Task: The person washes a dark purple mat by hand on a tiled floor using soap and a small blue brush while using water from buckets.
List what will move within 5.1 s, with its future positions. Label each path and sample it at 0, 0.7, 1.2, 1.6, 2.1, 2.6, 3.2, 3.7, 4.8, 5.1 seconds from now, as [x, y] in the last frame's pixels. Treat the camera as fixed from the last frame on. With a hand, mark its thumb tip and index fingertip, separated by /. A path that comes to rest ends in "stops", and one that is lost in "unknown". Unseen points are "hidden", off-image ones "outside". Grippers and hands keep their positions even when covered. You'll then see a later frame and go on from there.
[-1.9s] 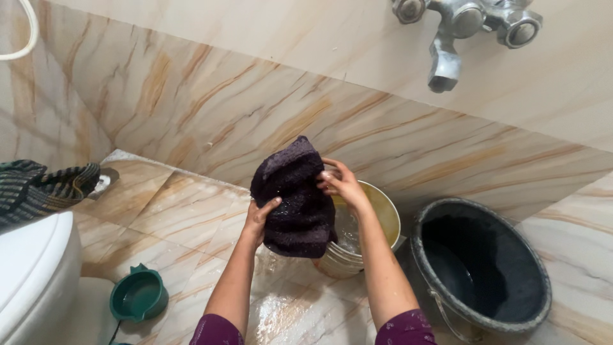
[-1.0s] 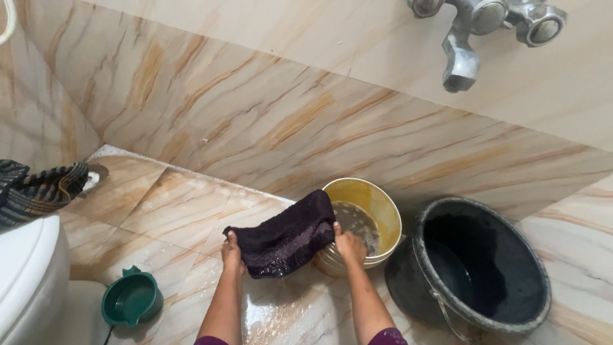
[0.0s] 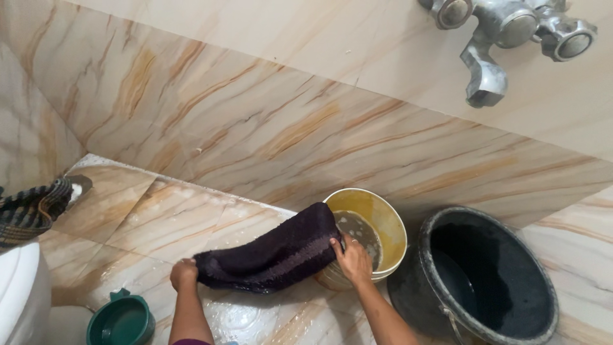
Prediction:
dark purple oval mat: [273, 255] [286, 248] [286, 247] [289, 247] [288, 244] [299, 239] [268, 250] [244, 276] [234, 285] [223, 279]
left hand: [194, 253]/[192, 256] [322, 273]/[307, 237] [319, 273]/[304, 235] [332, 277]/[300, 237] [307, 270]/[302, 233] [268, 249]/[289, 227] [207, 266]/[215, 251] [217, 272]/[217, 264] [222, 259]/[232, 243] [206, 248]/[219, 235]
right hand: [332, 239]/[343, 232] [332, 237]/[344, 237] [331, 238]/[344, 237] [332, 237]/[343, 238] [332, 234]/[343, 239] [329, 234]/[343, 231] [326, 236]/[346, 216] [326, 235]/[342, 231] [317, 259]/[320, 234] [278, 271]/[291, 235]

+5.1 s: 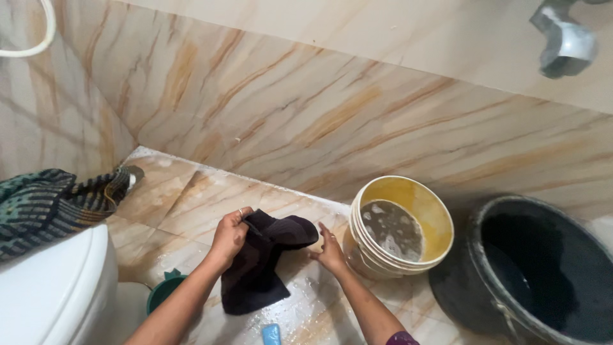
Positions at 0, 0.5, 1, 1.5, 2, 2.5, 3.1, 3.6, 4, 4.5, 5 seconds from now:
dark purple oval mat: [261, 257] [254, 250] [257, 181] [281, 229] [277, 223] [277, 239] [279, 237] [282, 237] [278, 234] stops
left hand: [245, 227]/[256, 216] [234, 214]/[237, 208] [198, 175]/[200, 165] [236, 230]/[237, 233] [263, 285]/[271, 266] [281, 283]/[257, 247] [279, 294]/[258, 258] [279, 294]/[258, 258] [287, 280]/[262, 247] stops
right hand: [308, 256]/[321, 222] [297, 235]/[295, 225] [327, 177]/[331, 172] [311, 277]/[313, 274] [307, 242]/[309, 228] [336, 200]/[344, 194] [343, 203]/[348, 194] [298, 241]/[305, 224] [309, 227]/[310, 210] [336, 205]/[333, 206] [337, 215]/[336, 201]

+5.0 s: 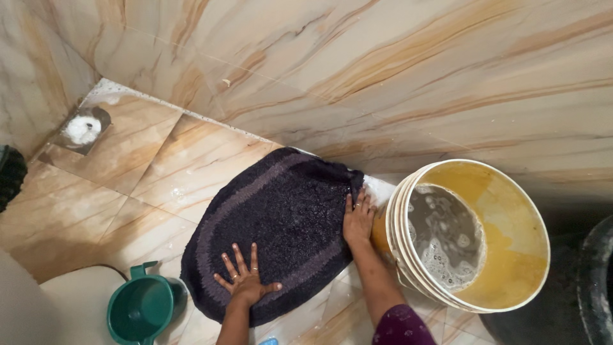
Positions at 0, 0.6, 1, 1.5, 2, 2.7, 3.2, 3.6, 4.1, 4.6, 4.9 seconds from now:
dark purple oval mat: [273, 234] [276, 232] [275, 230] [278, 226] [279, 219] [286, 234] [286, 234] [286, 234] [287, 229] [283, 230] [282, 226]
blue soap bar: [269, 342] [269, 342] [269, 342] [269, 342] [269, 342] outside [266, 341] [250, 298] [254, 280] [327, 221] [319, 228]
left hand: [284, 289]/[253, 244] [282, 288]/[252, 244] [282, 285]/[254, 240] [282, 284]/[253, 239] [280, 282]/[251, 237] [252, 252]/[247, 241] [161, 272]/[167, 266] [164, 288]/[157, 296] [260, 319]/[215, 290] stops
right hand: [351, 209]/[350, 189] [359, 232]/[359, 206] [359, 200]/[361, 201] [344, 206]/[352, 183] [330, 225]/[343, 201] outside [282, 344]/[267, 327] [257, 310]/[245, 274] [251, 295]/[243, 278] [313, 241]/[314, 219] [256, 316]/[252, 284]

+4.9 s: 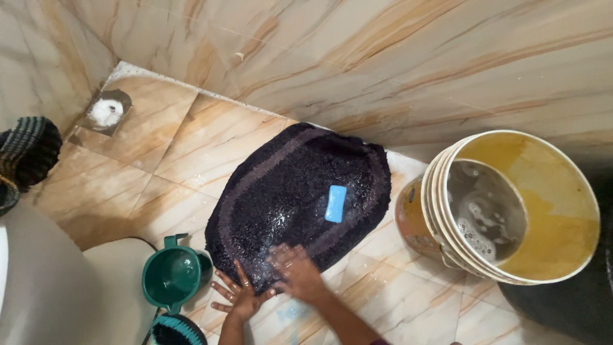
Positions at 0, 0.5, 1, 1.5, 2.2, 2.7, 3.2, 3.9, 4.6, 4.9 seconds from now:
dark purple oval mat: [299, 204] [301, 208] [303, 207] [308, 206] [310, 205] [309, 205] [315, 205] [318, 206] [313, 204] [313, 207]
blue soap bar: [335, 203] [299, 211] [333, 194] [250, 250] [347, 194] stops
right hand: [278, 286]/[272, 258] [294, 223]/[304, 196] [332, 199]/[343, 179] [250, 263]/[237, 248] [236, 264]/[226, 242] [238, 245]/[240, 216] [246, 188]/[244, 169] [245, 202]/[241, 201] [220, 253]/[206, 229] [225, 240]/[215, 211]

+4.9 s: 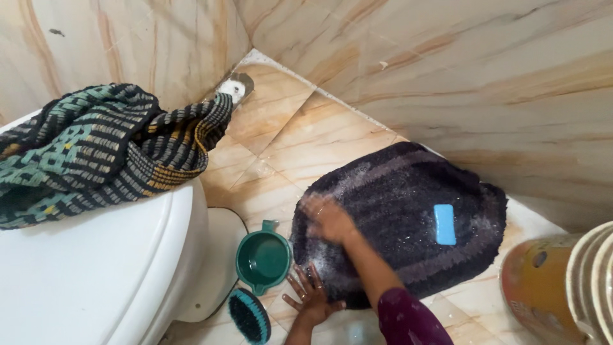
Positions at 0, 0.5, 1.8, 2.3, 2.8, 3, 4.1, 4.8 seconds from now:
left hand: [346, 308]/[309, 265] [347, 305]/[310, 264] [344, 306]/[310, 268] [344, 306]/[304, 263] [349, 308]/[307, 265] [373, 300]/[367, 267] [340, 256]/[314, 238] [348, 267]/[319, 245]
right hand: [308, 231]/[304, 201] [298, 248]/[295, 217] [305, 262]/[307, 234] [323, 277]/[328, 246] [409, 253]/[428, 229] [404, 256]/[424, 229] [404, 260]/[425, 230] [402, 263]/[423, 234]

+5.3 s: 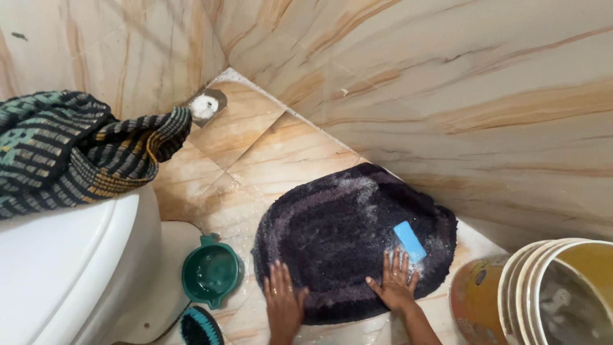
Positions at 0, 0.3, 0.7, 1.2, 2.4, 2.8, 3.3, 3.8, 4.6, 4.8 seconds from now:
left hand: [303, 282]/[279, 261] [295, 227]/[275, 204] [324, 279]/[300, 256] [335, 291]/[310, 266] [344, 276]/[321, 253] [328, 219]/[306, 197] [316, 245]/[294, 223] [305, 267]/[277, 246] [291, 219]/[270, 197] [299, 241]/[277, 219]

